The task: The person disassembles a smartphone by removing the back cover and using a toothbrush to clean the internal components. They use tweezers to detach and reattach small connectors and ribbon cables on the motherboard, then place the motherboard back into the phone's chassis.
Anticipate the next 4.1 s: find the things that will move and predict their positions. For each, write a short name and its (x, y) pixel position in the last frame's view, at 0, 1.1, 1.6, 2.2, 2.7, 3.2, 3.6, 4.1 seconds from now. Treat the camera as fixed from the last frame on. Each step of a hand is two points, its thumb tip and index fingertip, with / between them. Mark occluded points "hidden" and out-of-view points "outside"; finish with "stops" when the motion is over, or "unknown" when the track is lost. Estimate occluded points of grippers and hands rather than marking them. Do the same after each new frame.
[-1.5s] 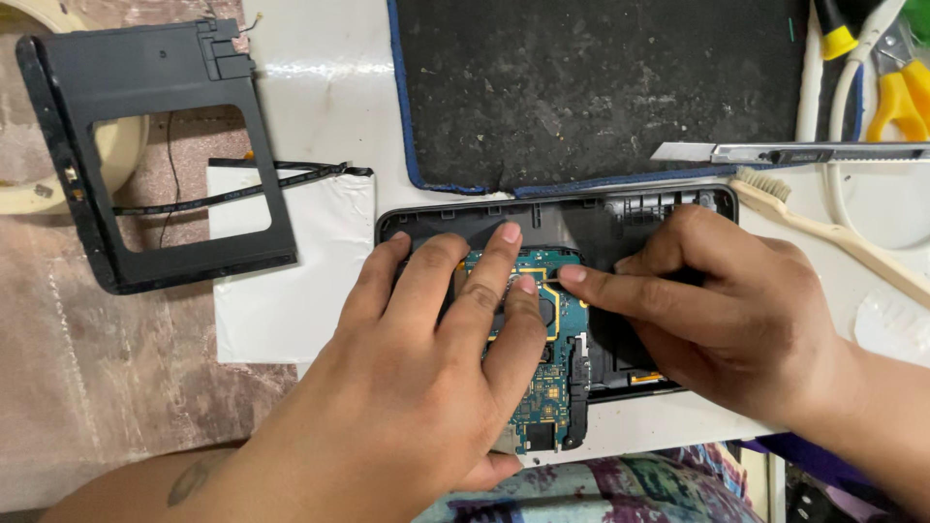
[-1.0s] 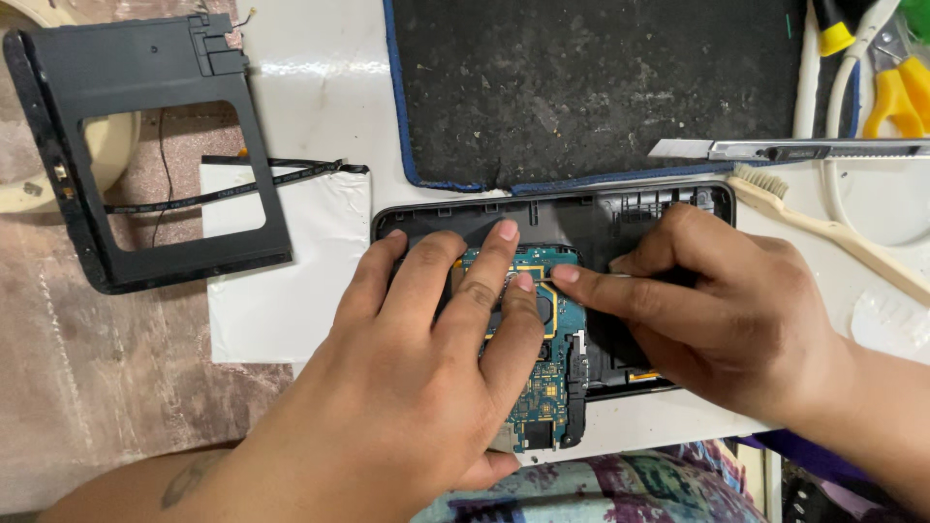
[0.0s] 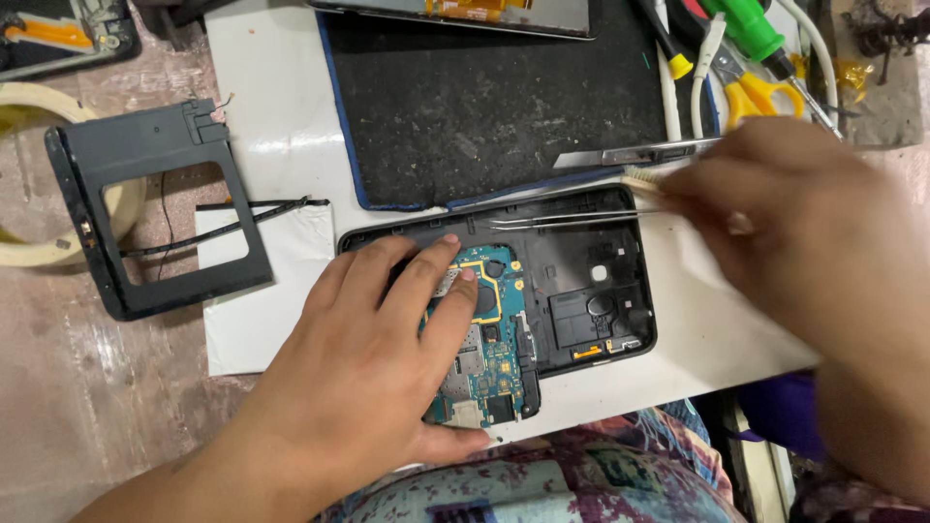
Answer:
teal phone motherboard on black frame: (472, 337) (479, 315) (483, 321) (476, 311) (490, 294) (486, 305) (490, 321) (485, 317)
black phone back cover: (498, 291) (498, 291) (498, 291) (498, 291) (513, 287) (520, 294) stops
cream toothbrush: (651, 185) (542, 345) (535, 347) (581, 266) (669, 324) (740, 279) (634, 275) (620, 261)
left hand: (473, 454)/(461, 284) (454, 419)/(474, 288) (452, 417)/(476, 292) (455, 422)/(481, 291) (472, 429)/(475, 246) (484, 435)/(485, 231) (480, 463)/(494, 245) (471, 434)/(492, 257)
right hand: (666, 216)/(667, 185) (576, 258)/(636, 270) (566, 247)/(632, 264) (617, 197)/(669, 219) (644, 240)/(688, 250) (758, 124)/(779, 138) (685, 125)/(719, 147) (672, 156)/(724, 169)

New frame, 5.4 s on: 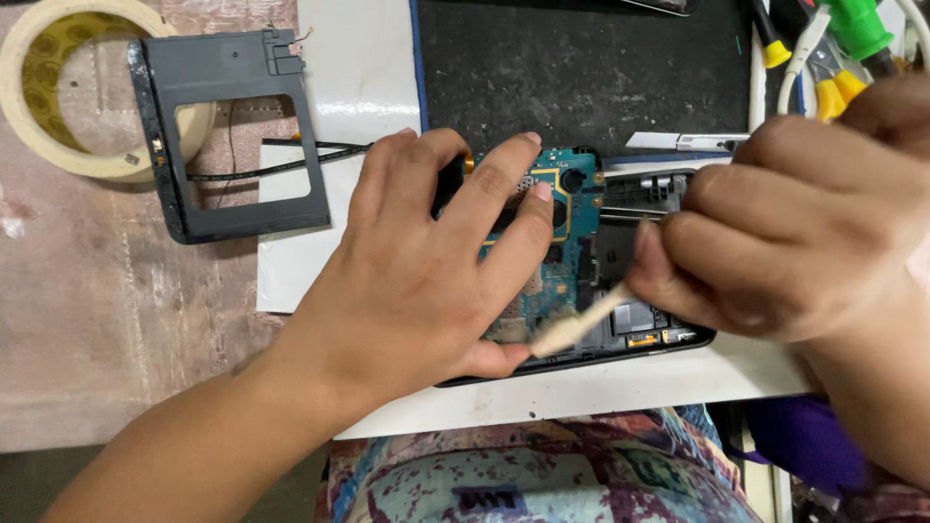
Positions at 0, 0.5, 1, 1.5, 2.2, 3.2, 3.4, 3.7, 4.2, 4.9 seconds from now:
teal phone motherboard on black frame: (535, 254) (533, 262) (533, 256) (530, 267) (506, 244) (506, 271) (520, 280) (530, 314) (503, 282) (495, 280)
cream toothbrush: (618, 298) (698, 277) (737, 300) (833, 147) (858, 198) stops
curved metal tweezers: (647, 216) (647, 216) (647, 216) (647, 216) (647, 216) (619, 256) (728, 241) (689, 278) (637, 262) (616, 275)
left hand: (505, 356)/(532, 205) (504, 371)/(530, 214) (504, 368)/(532, 213) (512, 377)/(532, 213) (493, 357)/(496, 185) (492, 370)/(509, 205) (496, 389)/(516, 223) (504, 415)/(541, 259) (487, 389)/(500, 235) (473, 381)/(494, 232)
right hand: (654, 228)/(715, 236) (749, 179)/(785, 197) (754, 228)/(805, 232) (899, 167)/(902, 155) (716, 307)/(669, 260) (601, 292)/(596, 254) (676, 285)/(682, 260) (670, 293)/(628, 253) (610, 308)/(600, 266) (619, 303)/(604, 267)

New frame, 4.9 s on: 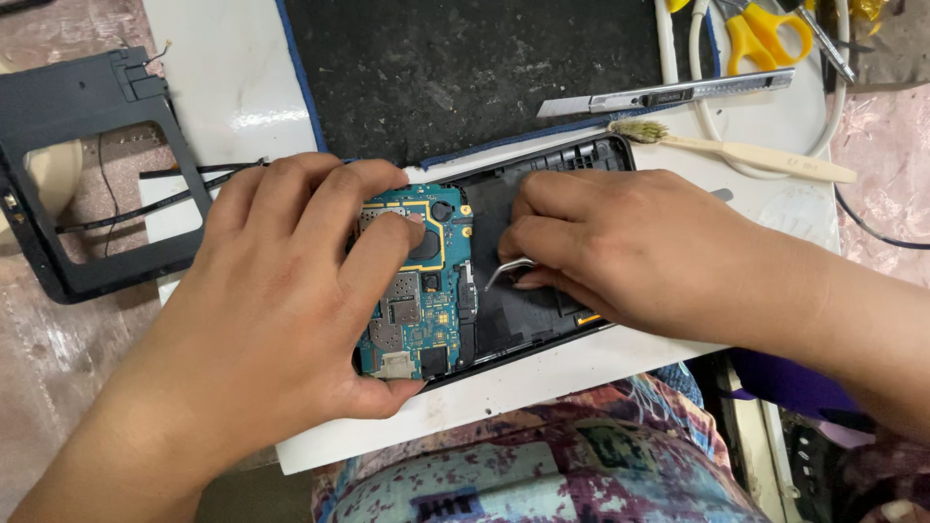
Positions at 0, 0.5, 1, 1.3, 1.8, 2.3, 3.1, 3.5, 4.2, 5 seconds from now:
teal phone motherboard on black frame: (408, 283) (409, 283) (404, 285) (404, 286) (404, 287) (406, 289) (410, 291) (411, 291) (417, 294) (448, 288)
curved metal tweezers: (523, 263) (517, 262) (763, 196) (593, 257) (532, 284) (532, 306) (523, 303) (514, 296) (529, 267) (573, 270)
small round component with orange ribbon cable: hidden hidden (647, 230) (548, 268) hidden hidden hidden hidden (516, 278) (504, 310)
left hand: (403, 389)/(395, 235) (406, 389)/(398, 234) (397, 390)/(392, 234) (397, 389)/(389, 234) (398, 401)/(390, 236) (396, 400)/(388, 240) (398, 406)/(388, 244) (397, 417)/(392, 245) (398, 415)/(395, 246) (488, 344)/(479, 285)
right hand: (539, 289)/(521, 254) (548, 284)/(533, 252) (680, 232)/(655, 209) (595, 281)/(568, 258) (559, 292)/(519, 265) (559, 300)/(519, 274) (557, 304)/(518, 272) (558, 300)/(520, 269) (552, 297)/(535, 265) (554, 314)/(534, 298)

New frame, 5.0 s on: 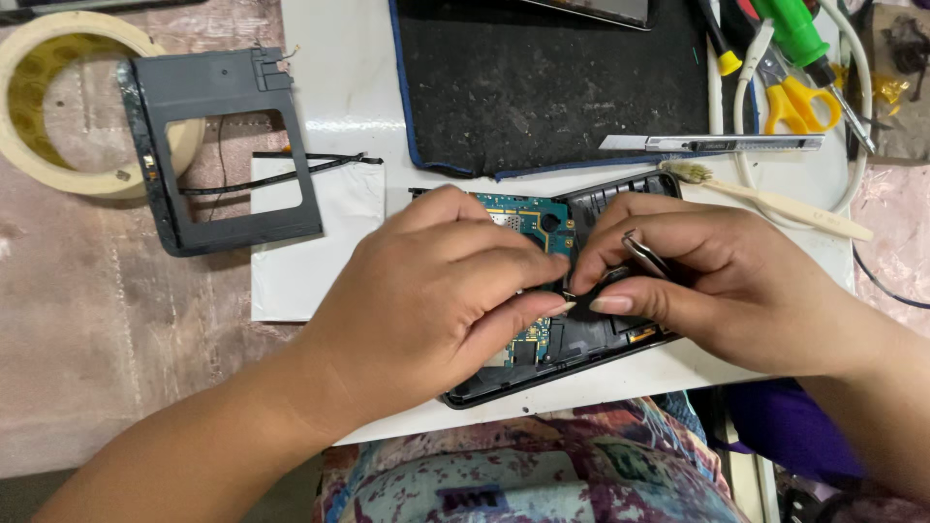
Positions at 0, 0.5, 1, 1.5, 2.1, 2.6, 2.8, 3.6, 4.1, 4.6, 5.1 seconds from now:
curved metal tweezers: (650, 257) (724, 271) (707, 273) (699, 262) (694, 265) (692, 274) (690, 280) (691, 296) (695, 278) (703, 279) (696, 286)
small round component with orange ribbon cable: (573, 295) (598, 278) (568, 267) (564, 268) (555, 266) stops
left hand: (558, 322)/(552, 270) (549, 298)/(547, 284) (539, 290)/(549, 275) (541, 294)/(551, 279) (537, 290)/(545, 279) (532, 287)/(544, 283) stops
right hand: (609, 307)/(589, 292) (608, 297)/(622, 254) (602, 279)/(593, 242) (594, 277)/(593, 247) (585, 270)/(582, 241) (575, 276)/(580, 243) (572, 281)/(577, 243) (569, 287)/(573, 245) (581, 279)/(578, 247) stops

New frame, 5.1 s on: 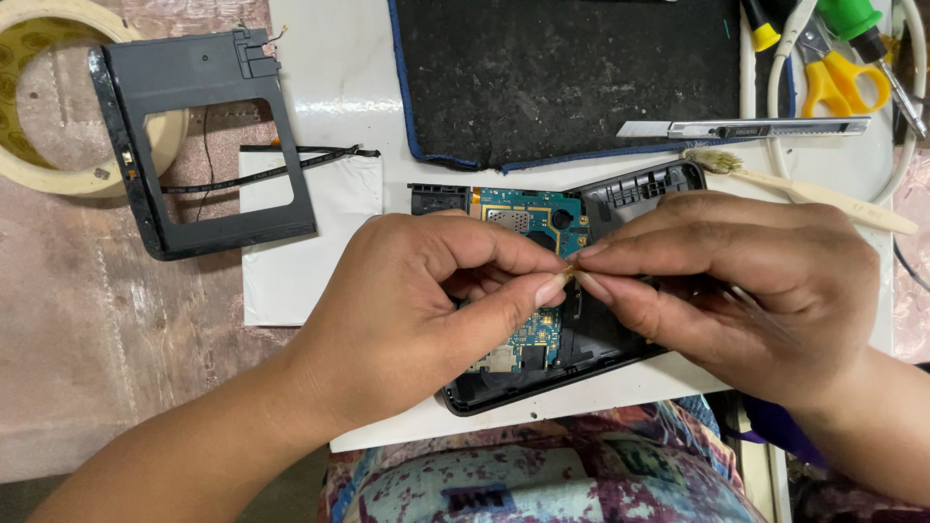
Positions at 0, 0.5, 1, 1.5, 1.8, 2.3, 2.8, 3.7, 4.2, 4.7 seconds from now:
curved metal tweezers: (741, 295) (715, 275) (709, 293) (698, 329) (683, 340) (747, 317) (877, 337) (826, 342) (714, 335) (664, 323)
small round component with orange ribbon cable: (573, 269) (573, 275) (575, 287) (586, 303) (586, 313) (619, 301) (648, 296) (696, 287) (634, 292) (615, 302)
left hand: (549, 290)/(559, 284) (553, 299)/(564, 285) (553, 310)/(557, 295) (565, 316)/(564, 306) (582, 336)/(559, 327) (590, 332)/(582, 316) (700, 306)/(675, 301) (688, 289)/(690, 288) (646, 239)/(600, 238) (621, 277)/(626, 258)
right hand: (605, 287)/(604, 252) (603, 291)/(599, 256) (607, 305)/(606, 274) (624, 336)/(609, 298) (650, 349)/(606, 308) (675, 343)/(632, 273) (750, 302)/(777, 248) (689, 314)/(722, 276) (660, 330)/(654, 287) (628, 333)/(636, 297)

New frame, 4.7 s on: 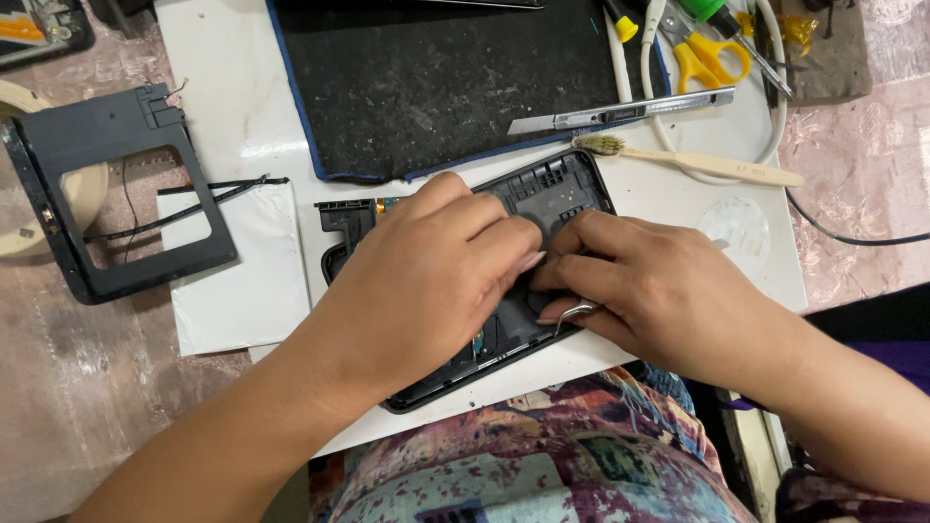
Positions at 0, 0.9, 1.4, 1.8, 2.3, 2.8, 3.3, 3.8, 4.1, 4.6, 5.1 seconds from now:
curved metal tweezers: (581, 308) (674, 315) (668, 291) (658, 290) (658, 305) (645, 321) (654, 283) (628, 282) (630, 281) (616, 282) (625, 266)
small round component with orange ribbon cable: (535, 295) (582, 263) (582, 261) (581, 261) (579, 260) (579, 258) (580, 261) stops
left hand: (524, 271)/(526, 252) (535, 321)/(548, 263) (517, 297)/(558, 262) (523, 301)/(563, 256) (523, 304)/(559, 260) (526, 305)/(564, 263) (529, 303)/(553, 264) (525, 303)/(543, 272) (524, 303)/(544, 271) (525, 302)/(545, 270) (523, 304)/(564, 262)
right hand: (551, 322)/(553, 287) (617, 307)/(604, 269) (626, 278)/(601, 253) (619, 283)/(595, 252) (637, 282)/(597, 255) (627, 279)/(591, 252) (604, 277)/(593, 240) (616, 286)/(600, 248) (618, 288)/(602, 249) (619, 276)/(599, 244) (608, 275)/(595, 250)

